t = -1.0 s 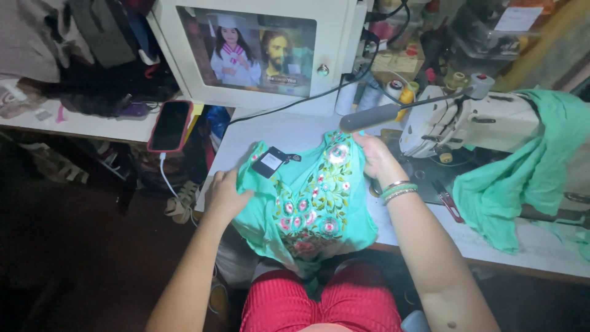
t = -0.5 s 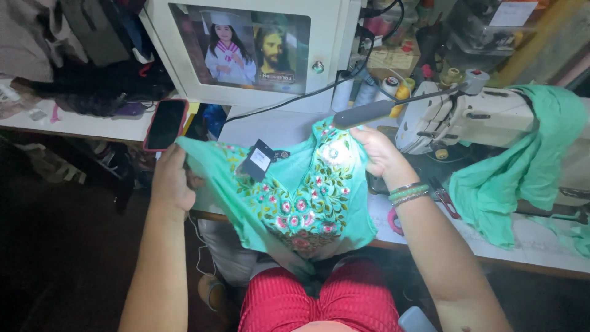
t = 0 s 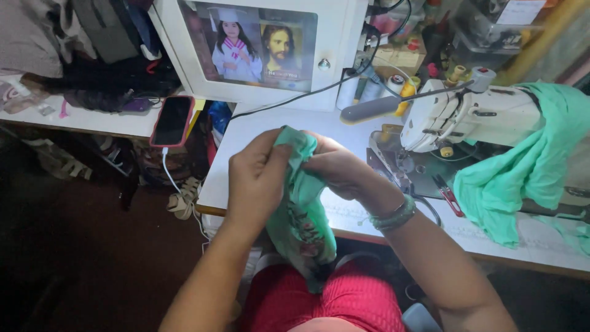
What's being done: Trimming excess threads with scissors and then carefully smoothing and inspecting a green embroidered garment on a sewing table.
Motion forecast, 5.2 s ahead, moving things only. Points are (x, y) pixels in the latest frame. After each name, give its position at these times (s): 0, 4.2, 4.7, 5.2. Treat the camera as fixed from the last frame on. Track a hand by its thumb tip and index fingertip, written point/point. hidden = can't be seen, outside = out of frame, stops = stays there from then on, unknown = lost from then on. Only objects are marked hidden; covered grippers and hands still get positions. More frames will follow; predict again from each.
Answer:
green embroidered top with tag: (301, 205) (385, 263) stops
green embroidered sleeve piece: (521, 166) (322, 161) (283, 154) (283, 154)
green embroidered sleeve piece: hidden (375, 131) (330, 141) (330, 141)
right hand: (296, 162)/(287, 141) (357, 139)/(367, 110) (366, 190)/(362, 180) (367, 194)/(366, 187)

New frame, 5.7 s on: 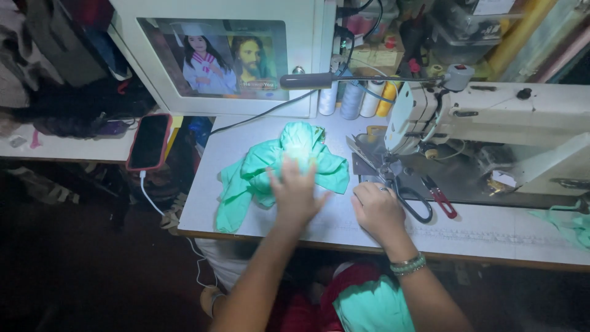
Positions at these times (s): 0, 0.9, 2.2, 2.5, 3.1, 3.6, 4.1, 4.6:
green embroidered sleeve piece: (258, 175) (265, 212) (276, 209) (266, 207) (264, 211) (273, 234) (258, 233) (254, 233)
green embroidered sleeve piece: (312, 155) (337, 196) (415, 222) hidden hidden hidden hidden hidden
gray gooseneck sewing lamp: (306, 81) (306, 81) (306, 81) (306, 81) (306, 81) (306, 81) (303, 86) (338, 77)
left hand: (323, 198)/(315, 177) (246, 241)/(250, 248) (320, 188)/(320, 180) (275, 202)/(293, 195) (304, 252)/(302, 209) (295, 264)/(298, 250) (271, 271)/(272, 264) (272, 262)/(273, 265)
right hand: (352, 197)/(354, 194) (362, 177)/(367, 161) (424, 202)/(442, 171) (303, 275)/(289, 257) (312, 248)/(303, 219) (315, 262)/(298, 251) (281, 93)/(298, 79) (323, 84)/(338, 84)

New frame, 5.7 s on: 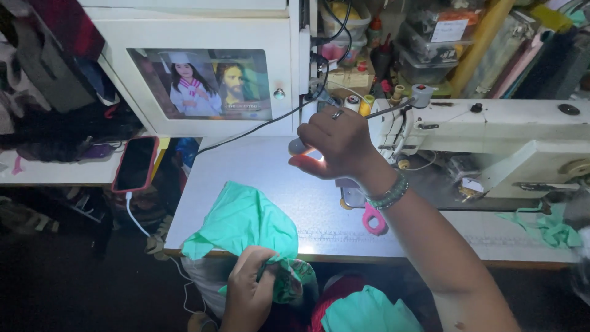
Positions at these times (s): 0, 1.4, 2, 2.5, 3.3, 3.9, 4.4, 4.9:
green embroidered sleeve piece: (251, 231) (249, 246) (248, 243) (228, 243) (214, 216) (136, 193) (155, 197) (202, 175)
left hand: (273, 263)/(277, 259) (285, 267)/(284, 254) (291, 263)/(295, 257) (233, 271)/(235, 273) (102, 38)/(134, 56) unknown
right hand: (288, 157)/(309, 142) (300, 260)/(299, 250) (301, 260)/(299, 257) (289, 277)/(276, 275) (270, 259)/(263, 253) (300, 230)/(299, 228) (321, 188)/(305, 173) (329, 183)/(319, 179)

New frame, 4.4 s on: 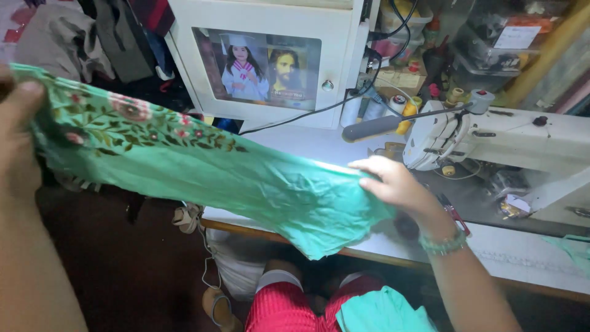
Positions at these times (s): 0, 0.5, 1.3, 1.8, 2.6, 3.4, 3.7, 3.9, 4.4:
green embroidered sleeve piece: (212, 166) (249, 153) (247, 198) (277, 181) (291, 178) (292, 176) (291, 177) (290, 178) (283, 188)
left hand: (38, 88)/(30, 84) (109, 171)/(99, 163) (123, 241)/(122, 239) (174, 232)/(176, 229) (227, 222)/(213, 207) (223, 231)/(219, 232) (220, 235)/(214, 229) (227, 239)/(218, 215) (194, 263)/(187, 221)
right hand: (364, 181)/(349, 165) (370, 178)/(361, 173) (288, 201)/(287, 176) (316, 178)/(315, 160) (273, 184)/(274, 165) (234, 227)/(226, 206) (235, 230)/(227, 208) (235, 230)/(226, 210) (189, 213)/(188, 187)

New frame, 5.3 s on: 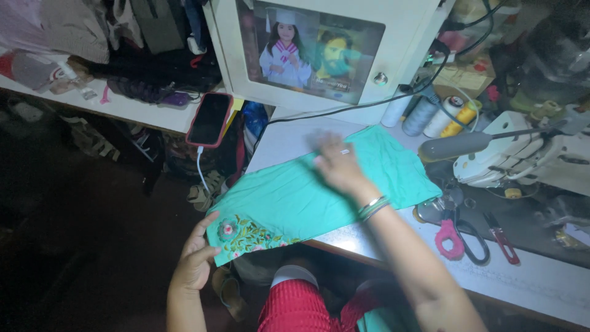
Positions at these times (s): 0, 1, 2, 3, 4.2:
green embroidered sleeve piece: (318, 192) (327, 181) (329, 178) (329, 176) (324, 177)
left hand: (220, 248)/(217, 212) (232, 220)/(225, 183) (219, 225)/(207, 217) (221, 228)/(206, 219) (216, 221)/(207, 211)
right hand: (316, 159)/(311, 135) (368, 156)/(370, 140) (314, 218)/(315, 217) (316, 220)/(312, 216) (303, 215)/(294, 192)

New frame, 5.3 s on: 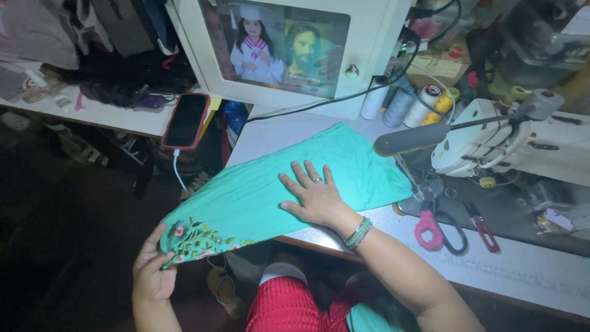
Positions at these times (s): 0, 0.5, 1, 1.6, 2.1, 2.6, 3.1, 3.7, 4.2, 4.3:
green embroidered sleeve piece: (286, 192) (274, 196) (288, 188) (293, 181) (293, 180) (287, 182) (288, 183) (287, 183) (280, 185) (258, 193)
left hand: (172, 254)/(164, 224) (149, 260)/(140, 230) (231, 196)/(229, 159) (295, 183)/(284, 165) (286, 191)/(272, 166) (274, 205)/(274, 195) (282, 199)/(283, 195) (286, 199)/(283, 198) (202, 184)/(207, 181) (145, 189)/(147, 184)
right hand: (280, 204)/(280, 174) (283, 201)/(285, 171) (282, 202)/(285, 175) (284, 205)/(286, 180) (274, 211)/(276, 183) (291, 201)/(282, 179) (290, 200)/(293, 192) (293, 196)/(291, 191) (288, 192)/(289, 170) (288, 192)/(289, 169)

